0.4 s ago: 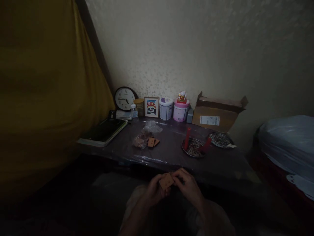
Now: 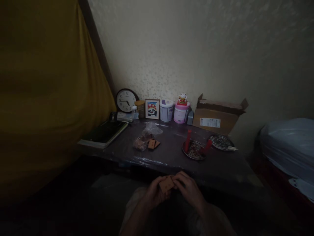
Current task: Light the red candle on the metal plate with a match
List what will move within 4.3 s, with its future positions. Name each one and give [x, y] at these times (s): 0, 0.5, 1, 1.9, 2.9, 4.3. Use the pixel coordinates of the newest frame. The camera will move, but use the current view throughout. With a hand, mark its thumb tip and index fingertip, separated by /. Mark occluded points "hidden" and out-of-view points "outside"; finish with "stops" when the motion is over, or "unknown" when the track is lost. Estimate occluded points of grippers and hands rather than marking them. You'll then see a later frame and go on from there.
small brown matchbox: [167, 184] [167, 187] [167, 186] [163, 181] [164, 180] [173, 176]
wooden matchstick: hidden hidden [173, 180] [176, 175] hidden [182, 170]
left hand: [165, 176]/[171, 178] [165, 178]/[173, 174] [165, 177]/[171, 172] [162, 173]/[167, 168] [164, 172]/[166, 172] [166, 179]/[169, 175]
right hand: [175, 179]/[173, 184] [175, 179]/[173, 185] [178, 178]/[175, 183] [180, 175]/[177, 177] [169, 183]/[166, 185] [181, 172]/[183, 168]

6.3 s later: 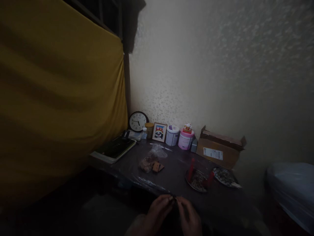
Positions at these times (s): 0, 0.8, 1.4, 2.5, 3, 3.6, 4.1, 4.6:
small brown matchbox: [172, 199] [174, 190] [172, 188] [169, 193] [161, 197] [161, 198] stops
wooden matchstick: hidden [179, 190] [190, 183] hidden hidden [201, 179] [200, 177] [200, 174]
left hand: [163, 207]/[165, 199] [169, 189]/[170, 186] [170, 190]/[170, 186] [168, 192]/[168, 191] [157, 197]/[160, 195] stops
right hand: [179, 204]/[176, 200] [183, 194]/[180, 191] [192, 186]/[189, 184] unknown

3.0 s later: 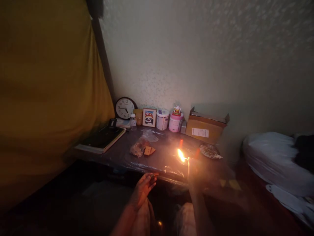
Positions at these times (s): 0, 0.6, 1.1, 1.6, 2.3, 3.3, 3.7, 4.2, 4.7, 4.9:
wooden matchstick: hidden [189, 156] [189, 154] [189, 152] [187, 143] stops

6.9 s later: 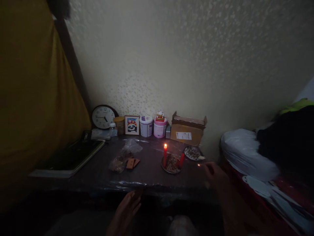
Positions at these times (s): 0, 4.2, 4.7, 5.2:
small brown matchbox: [137, 193] [146, 195] hidden hidden
right hand: [204, 166]/[208, 167] [149, 187]/[147, 194] [144, 196]/[143, 194] [143, 196]/[144, 192]

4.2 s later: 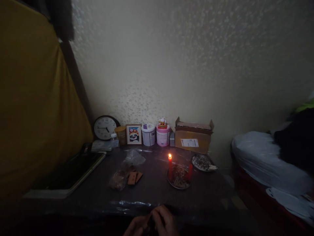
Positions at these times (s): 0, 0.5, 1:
right hand: [153, 211]/[151, 220] [147, 224]/[147, 221] [147, 225]/[147, 218]

